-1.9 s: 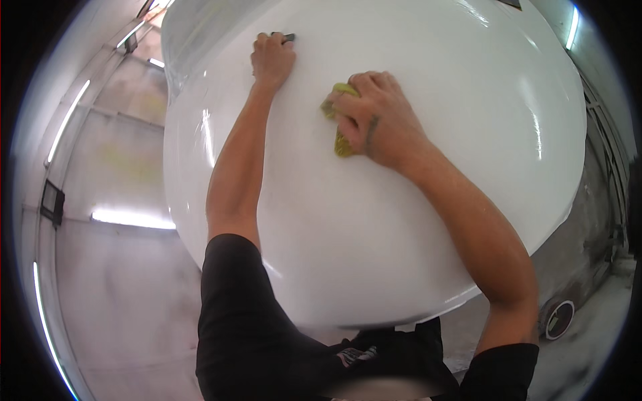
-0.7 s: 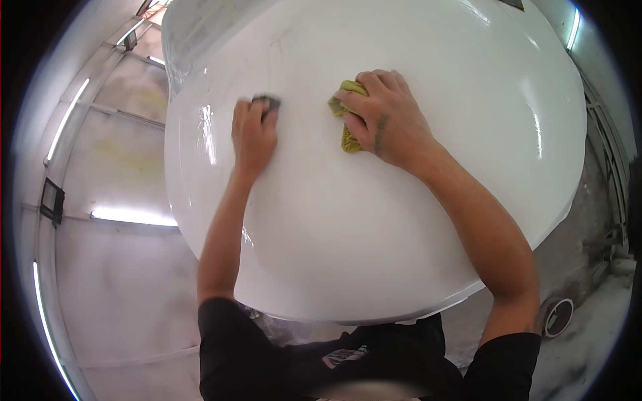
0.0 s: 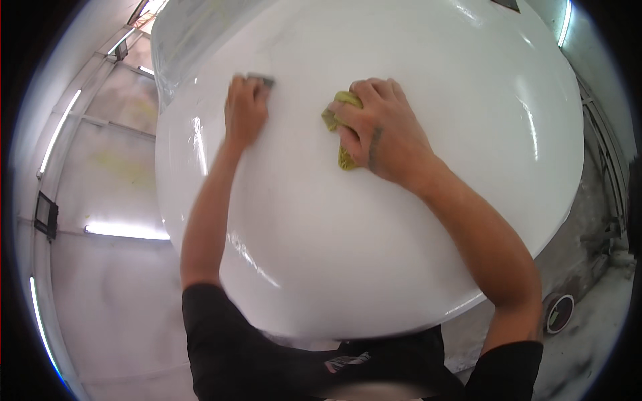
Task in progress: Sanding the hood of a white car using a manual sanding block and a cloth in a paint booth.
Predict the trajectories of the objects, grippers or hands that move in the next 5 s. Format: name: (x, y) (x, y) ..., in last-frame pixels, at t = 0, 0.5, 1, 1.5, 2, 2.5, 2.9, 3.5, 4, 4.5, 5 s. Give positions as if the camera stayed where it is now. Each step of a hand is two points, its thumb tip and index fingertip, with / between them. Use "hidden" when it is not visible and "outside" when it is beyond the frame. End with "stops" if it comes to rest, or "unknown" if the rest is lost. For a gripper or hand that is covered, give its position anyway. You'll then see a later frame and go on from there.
dark gray sanding block: (260, 83) (270, 79) (288, 114) (268, 154) (253, 166) (238, 168) (228, 108) (236, 147) (228, 161) (221, 159) (230, 153)
yellow-green cloth: (343, 125) (343, 128) (343, 124) (343, 123) (345, 121) (349, 120) (340, 112) (346, 113) (350, 114) (347, 110) (341, 103)
left hand: (265, 87)/(261, 84) (277, 80)/(273, 76) (289, 116)/(287, 109) (270, 154)/(269, 145) (256, 163)/(253, 157) (244, 164)/(240, 157) (236, 116)/(232, 114) (245, 142)/(239, 137) (236, 160)/(232, 152) (224, 162)/(221, 155) (238, 165)/(232, 156)
right hand: (346, 128)/(343, 117) (346, 127)/(344, 119) (347, 124)/(341, 113) (348, 122)/(341, 110) (352, 119)/(342, 108) (357, 121)/(342, 103) (345, 113)/(331, 93) (351, 115)/(337, 94) (356, 112)/(342, 96) (352, 110)/(339, 94) (343, 104)/(330, 86)

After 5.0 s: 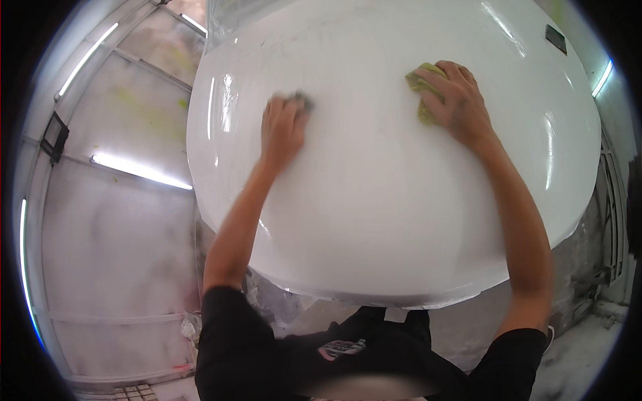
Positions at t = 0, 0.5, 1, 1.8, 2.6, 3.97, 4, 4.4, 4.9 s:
dark gray sanding block: (300, 103) (318, 104) (330, 87) (308, 156) (442, 162) (387, 115) (391, 110) (385, 122) (363, 74)
yellow-green cloth: (425, 90) (418, 90) (408, 86) (370, 161) (376, 150) (343, 61) (357, 56) (256, 100) (227, 111)
left hand: (303, 117)/(301, 107) (319, 118)/(315, 109) (331, 105)/(326, 97) (326, 159)/(319, 153) (430, 160)/(419, 143) (366, 56)/(361, 63) (378, 50)/(371, 57) (265, 92)/(265, 88) (235, 111)/(226, 99)
right hand: (429, 92)/(421, 74) (421, 92)/(414, 77) (415, 87)/(408, 74) (372, 168)/(361, 145) (448, 184)/(458, 144) (388, 126)/(388, 102) (387, 120)/(387, 97) (400, 144)/(387, 122) (385, 95)/(374, 80)

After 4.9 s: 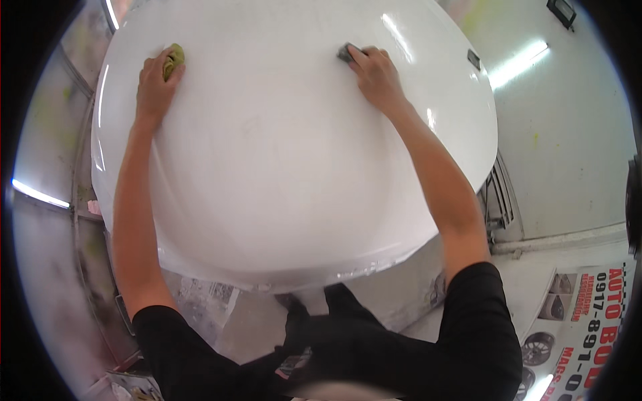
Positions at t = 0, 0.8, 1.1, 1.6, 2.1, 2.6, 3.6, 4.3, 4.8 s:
dark gray sanding block: (350, 54) (384, 136) (333, 38) (346, 28) (348, 28) (356, 44) (397, 131) (421, 175) (382, 80)
right hand: (365, 77)/(358, 62) (391, 137)/(377, 118) (348, 56)/(340, 41) (361, 45)/(356, 32) (363, 45)/(354, 33) (367, 55)/(357, 39) (402, 142)/(393, 122) (418, 169)/(410, 156) (393, 96)/(384, 80)

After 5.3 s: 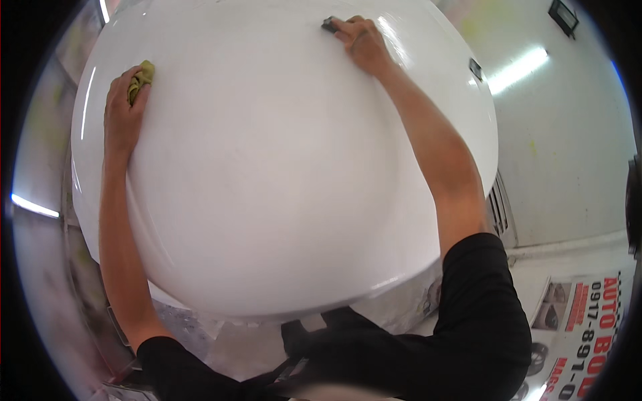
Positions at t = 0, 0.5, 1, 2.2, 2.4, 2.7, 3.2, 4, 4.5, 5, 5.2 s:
dark gray sanding block: (331, 25) (331, 33) (356, 67) (395, 167) (316, 9) (400, 177) (361, 129) (389, 209) (378, 202) (323, 86) (362, 168)
yellow-green cloth: (140, 80) (145, 77) (149, 77) (150, 75) (148, 75) (148, 75) (146, 75) (151, 72) stops
left hand: (143, 83)/(139, 66) (149, 82)/(146, 65) (151, 84)/(148, 65) (151, 84)/(148, 65) (148, 81)/(144, 62) (152, 81)/(150, 61) (151, 80)/(149, 59) (152, 79)/(151, 60) (153, 78)/(151, 57) (155, 80)/(153, 58) (155, 83)/(154, 62)
right hand: (347, 42)/(338, 28) (345, 48)/(335, 34) (362, 77)/(351, 61) (394, 159)/(381, 142) (327, 19)/(327, 9) (403, 178)/(394, 161) (373, 150)/(358, 130) (391, 200)/(373, 187) (382, 207)/(366, 194) (335, 102)/(322, 83) (369, 167)/(350, 151)

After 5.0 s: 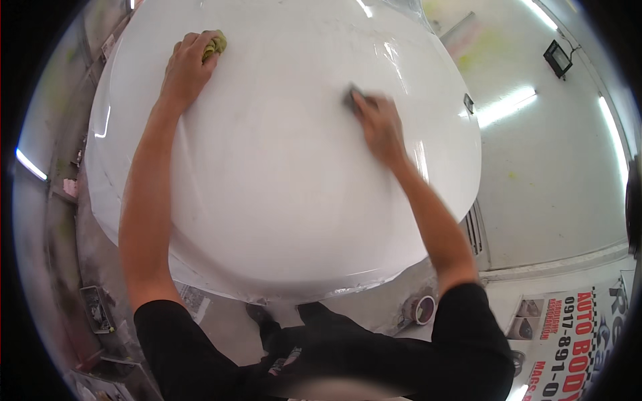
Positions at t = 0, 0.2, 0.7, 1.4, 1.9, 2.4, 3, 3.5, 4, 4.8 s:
dark gray sanding block: (356, 99) (381, 168) (388, 169) (385, 197) (351, 129) (291, 29) (278, 22) (268, 17) (286, 73) (246, 24)
left hand: (216, 53)/(219, 33) (214, 56)/(218, 36) (215, 51)/(219, 32) (215, 55)/(217, 34) (211, 52)/(213, 34) (207, 54)/(209, 35) (206, 53)/(208, 35) (208, 51)/(209, 35) (205, 51)/(207, 34) (203, 48)/(208, 32)
right hand: (363, 114)/(357, 97) (385, 168)/(375, 153) (393, 187)/(383, 169) (387, 198)/(382, 181) (358, 139)/(343, 122) (305, 43)/(298, 33) (293, 36)/(282, 24) (280, 31)/(272, 20) (301, 78)/(283, 68) (262, 37)/(252, 30)

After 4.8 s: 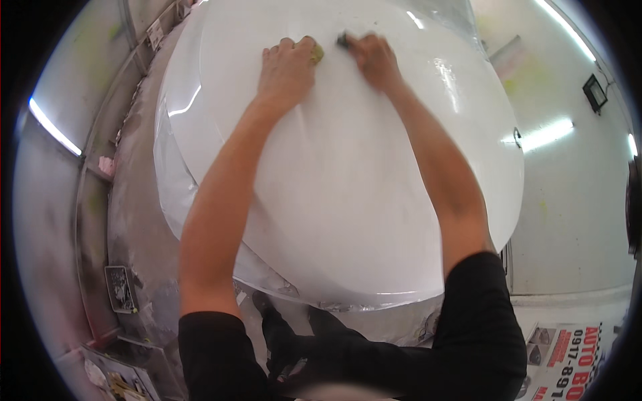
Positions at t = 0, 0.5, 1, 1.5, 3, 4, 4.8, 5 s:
dark gray sanding block: (345, 41) (336, 23) (335, 51) (344, 88) (397, 139) (357, 84) (384, 274) (322, 132)
yellow-green cloth: (315, 53) (280, 36) (282, 35) (283, 35) (274, 37) hidden (282, 127) (279, 129)
left hand: (306, 58)/(310, 42) (275, 44)/(279, 29) (274, 42)/(278, 29) (274, 42)/(278, 28) (272, 44)/(276, 29) (265, 43)/(273, 30) (279, 140)/(280, 118) (275, 138)/(275, 118)
right hand: (361, 59)/(351, 49) (350, 35)/(342, 24) (349, 62)/(335, 47) (355, 95)/(337, 77) (405, 159)/(395, 137) (365, 98)/(357, 81) (384, 256)/(366, 251) (342, 155)/(325, 143)

